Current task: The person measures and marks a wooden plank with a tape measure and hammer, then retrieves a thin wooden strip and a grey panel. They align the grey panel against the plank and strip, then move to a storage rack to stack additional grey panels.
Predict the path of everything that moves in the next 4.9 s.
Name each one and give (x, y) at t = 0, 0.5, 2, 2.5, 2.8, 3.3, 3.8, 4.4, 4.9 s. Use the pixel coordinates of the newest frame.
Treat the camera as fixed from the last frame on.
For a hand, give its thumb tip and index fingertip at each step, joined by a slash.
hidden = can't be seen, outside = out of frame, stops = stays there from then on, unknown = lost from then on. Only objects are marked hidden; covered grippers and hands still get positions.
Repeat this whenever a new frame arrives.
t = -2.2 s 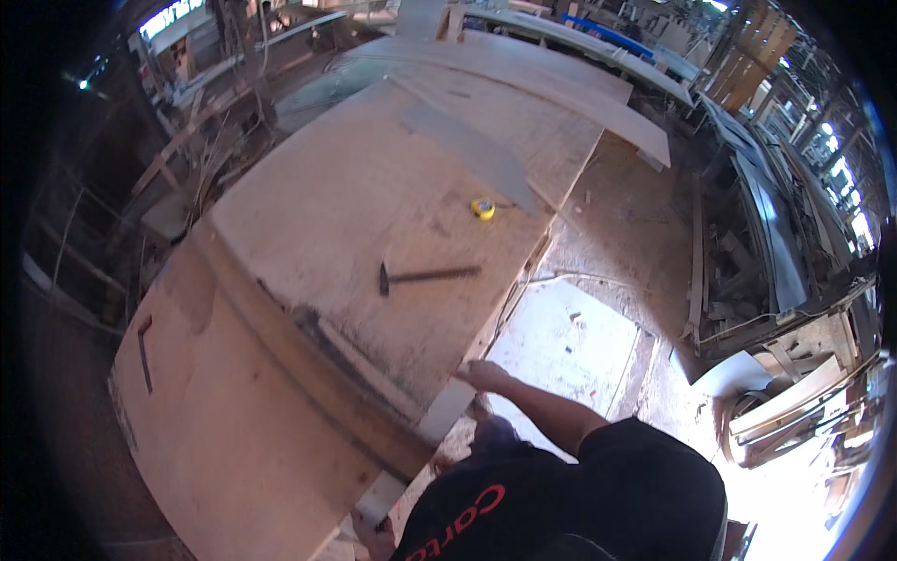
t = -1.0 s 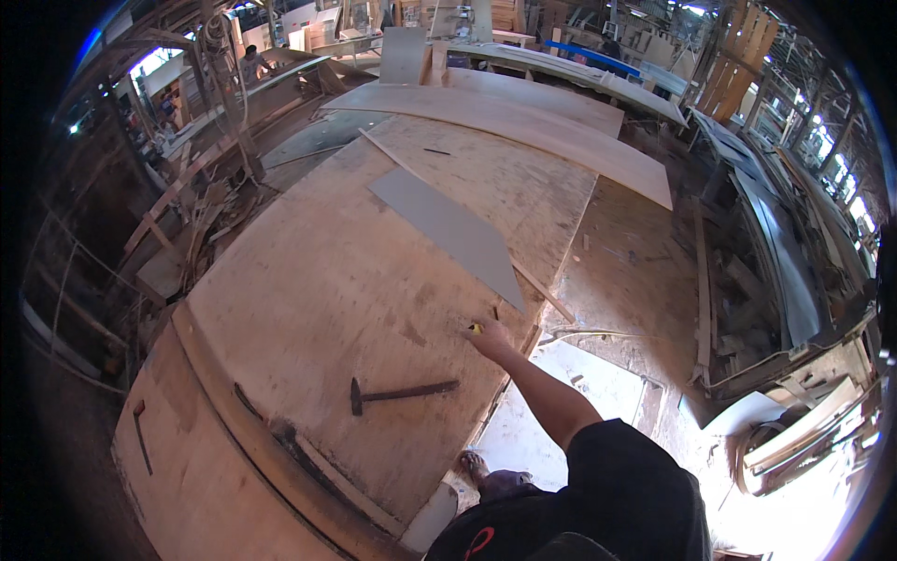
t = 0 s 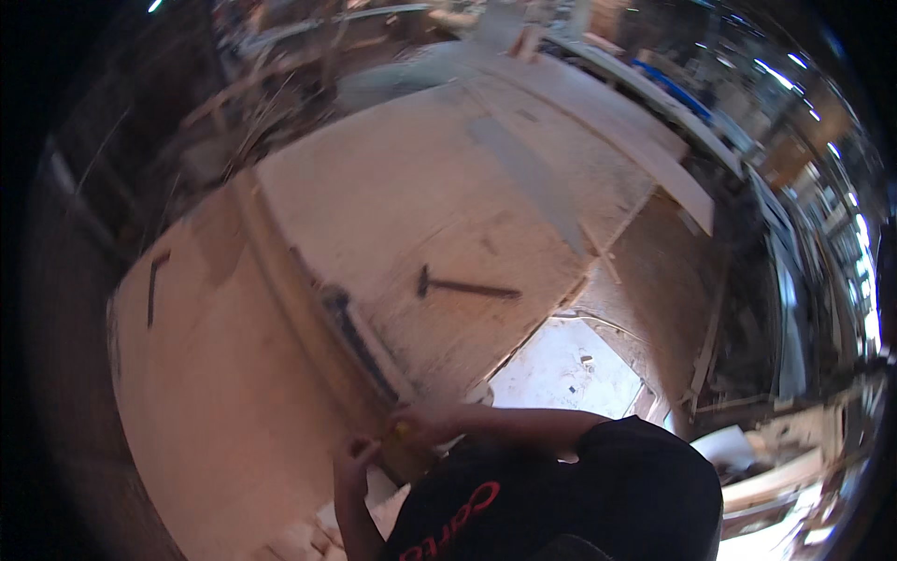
yellow tape measure: (402, 428) (400, 310) (348, 258) (348, 258) (349, 258) (402, 262) (460, 268) stops
hammer: (460, 288) (460, 288) (460, 288) (460, 288) (460, 288) (460, 288) (455, 288) (381, 376) (381, 366)
left hand: (377, 446)/(373, 446) (332, 495)/(320, 510) (354, 501)/(357, 502) (356, 498)/(356, 502) (356, 500)/(357, 504) (355, 495)/(359, 494) (344, 486)/(323, 491) (357, 402)/(329, 398) (360, 402)/(331, 397)
right hand: (407, 444)/(393, 431) (393, 318)/(400, 314) (342, 265)/(347, 261) (341, 264)/(347, 261) (343, 265)/(349, 261) (430, 254)/(438, 232) (474, 297)/(483, 282) (414, 384)/(394, 364) (410, 380)/(392, 356)

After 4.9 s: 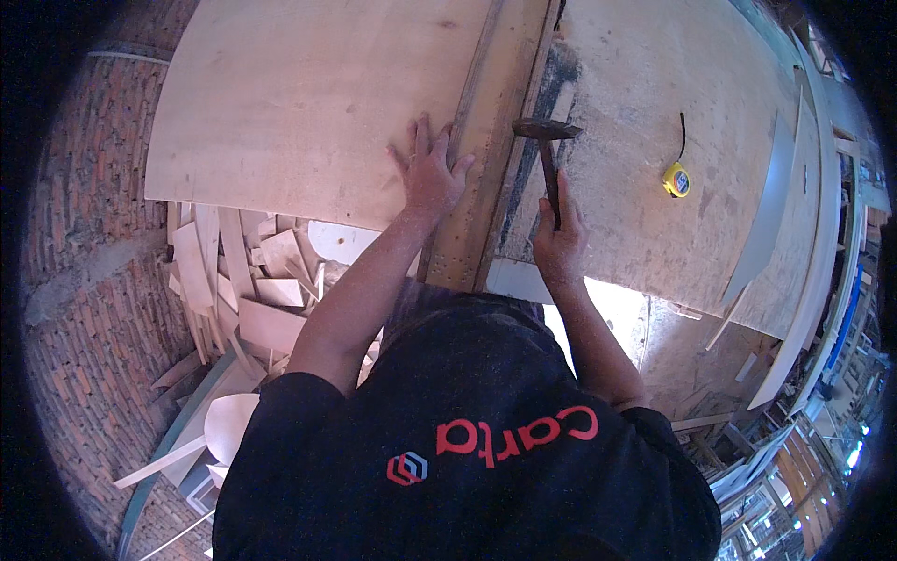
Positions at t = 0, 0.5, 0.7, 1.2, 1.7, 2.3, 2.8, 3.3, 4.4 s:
hammer: (549, 168) (530, 119) (535, 110) (555, 88) outside outside outside outside hidden
left hand: (469, 160)/(447, 127) (468, 158)/(444, 125) (468, 160)/(446, 127) (463, 164)/(445, 129) (460, 172)/(437, 135) (461, 175)/(434, 140) (449, 169)/(426, 131) (463, 143)/(439, 110) (575, 376)/(570, 375)
right hand: (544, 202)/(560, 168) (547, 152)/(545, 116) (553, 152)/(549, 114) (559, 128)/(570, 100) (606, 32)/(608, 12) (581, 2)/outside (454, 26)/(448, 9) (557, 424)/(562, 421) (411, 437)/(406, 433)

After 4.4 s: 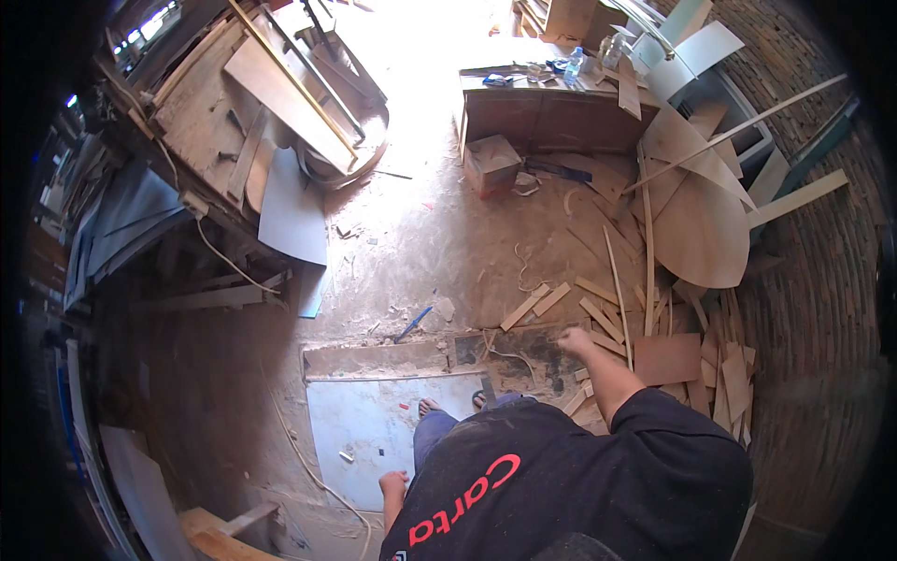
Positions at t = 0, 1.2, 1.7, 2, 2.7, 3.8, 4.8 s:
long reddish-brown plywood strip: (629, 87) (629, 87) (629, 87) (629, 87) (624, 81) (612, 67) (335, 139)
left hand: (399, 473)/(404, 471) (406, 259)/(400, 263) (412, 144)/(409, 148) (431, 169)/(426, 174) (465, 163)/(457, 172) (462, 219)/(456, 225) (496, 195)/(477, 202)
right hand: (554, 340)/(556, 336) (577, 219)/(577, 219) (603, 199)/(599, 204) (632, 144)/(635, 152) (639, 126)/(637, 139) (610, 135)/(607, 147) (557, 142)/(548, 136)

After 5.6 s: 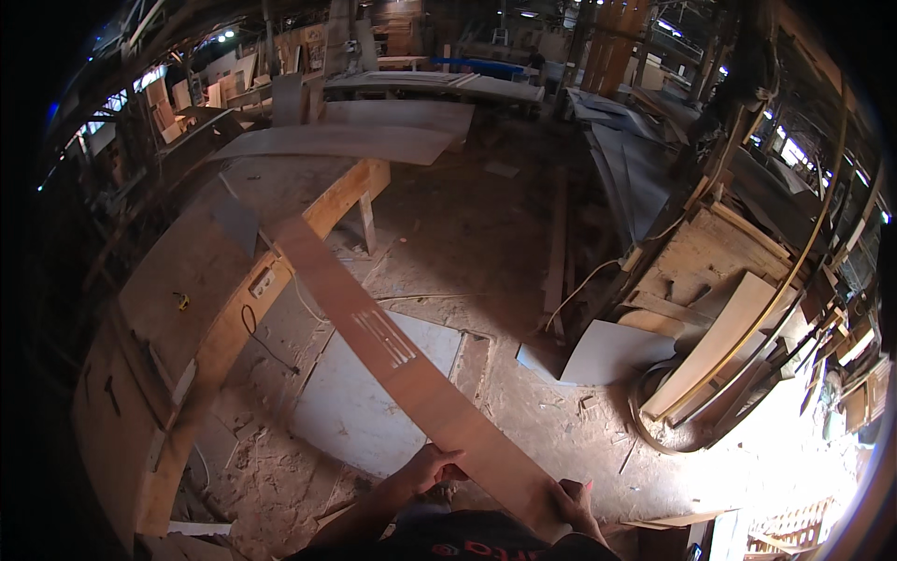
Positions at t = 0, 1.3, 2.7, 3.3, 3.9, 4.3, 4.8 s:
long reddish-brown plywood strip: (399, 365) (241, 320) (150, 304) (120, 344) (125, 347) (130, 346) (137, 350)
left hand: (463, 454)/(471, 448) (316, 349)/(315, 347) (213, 372)/(203, 379) (182, 409)/(172, 406) (190, 413)/(181, 410) (196, 417)/(186, 414) (210, 419)/(196, 413)
right hand: (550, 485)/(555, 494) (433, 352)/(424, 338) (217, 343)/(210, 324) (179, 380)/(181, 362) (184, 385)/(187, 367) (193, 389)/(190, 367) (203, 401)/(199, 378)

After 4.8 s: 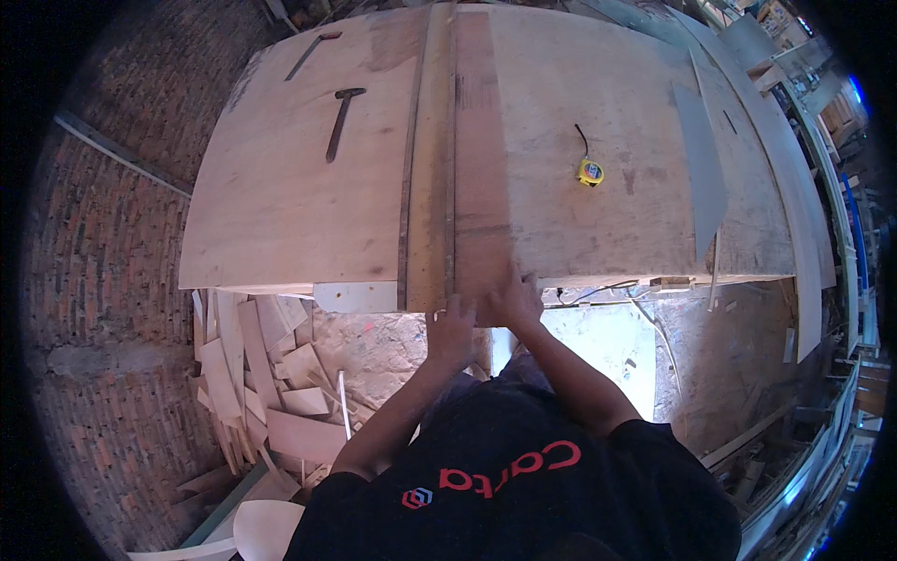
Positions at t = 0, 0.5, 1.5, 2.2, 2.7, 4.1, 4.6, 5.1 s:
long reddish-brown plywood strip: (481, 165) (475, 162) (452, 147) (459, 146) (461, 147) (429, 146) (450, 136) (466, 150)
black power cord with plug: (608, 288) (606, 297) (601, 314) (620, 391) (606, 385) (635, 311) (646, 320) (646, 320)
left hand: (482, 341)/(468, 303) (477, 320)/(469, 286) (486, 296)/(448, 252) (493, 292)/(458, 252) (495, 292)/(464, 252) (462, 309)/(423, 259) (476, 309)/(438, 264) (515, 286)/(473, 251)
right hand: (491, 295)/(512, 260) (494, 319)/(499, 288) (597, 345)/(597, 346) (654, 493)/(652, 495) (665, 387)/(660, 398) (641, 310)/(641, 318) (682, 243)/(701, 241) (677, 216)/(676, 208)

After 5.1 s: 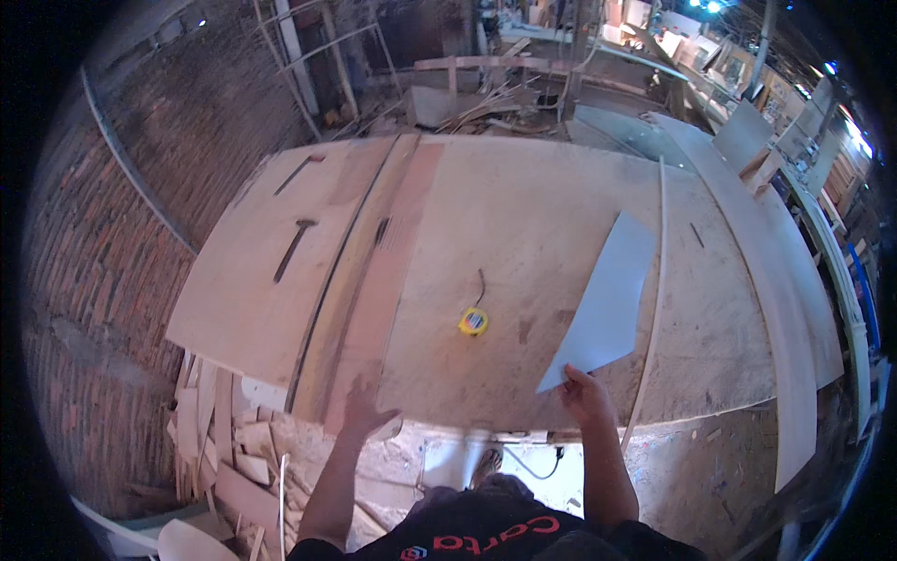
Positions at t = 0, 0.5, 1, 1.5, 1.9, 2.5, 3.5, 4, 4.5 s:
grey panel with a pointed end: (607, 302) (473, 371) (457, 381) (499, 342) (417, 373) (377, 395) (358, 378) (365, 363) (374, 346)
left hand: (398, 418)/(371, 381) (400, 471)/(408, 448) (350, 480)/(359, 461) (348, 479)/(353, 467) (326, 502)/(327, 496) (330, 526)/(333, 519) (331, 515)/(309, 483) (333, 496)/(315, 469) (343, 477)/(325, 454)
right hand: (571, 366)/(575, 357) (440, 438)/(438, 432) (485, 389)/(488, 376) (464, 423)/(480, 399) (403, 454)/(408, 427) (390, 460)/(396, 435) (385, 419)/(411, 386) (394, 401)/(418, 368) (401, 380)/(422, 348)

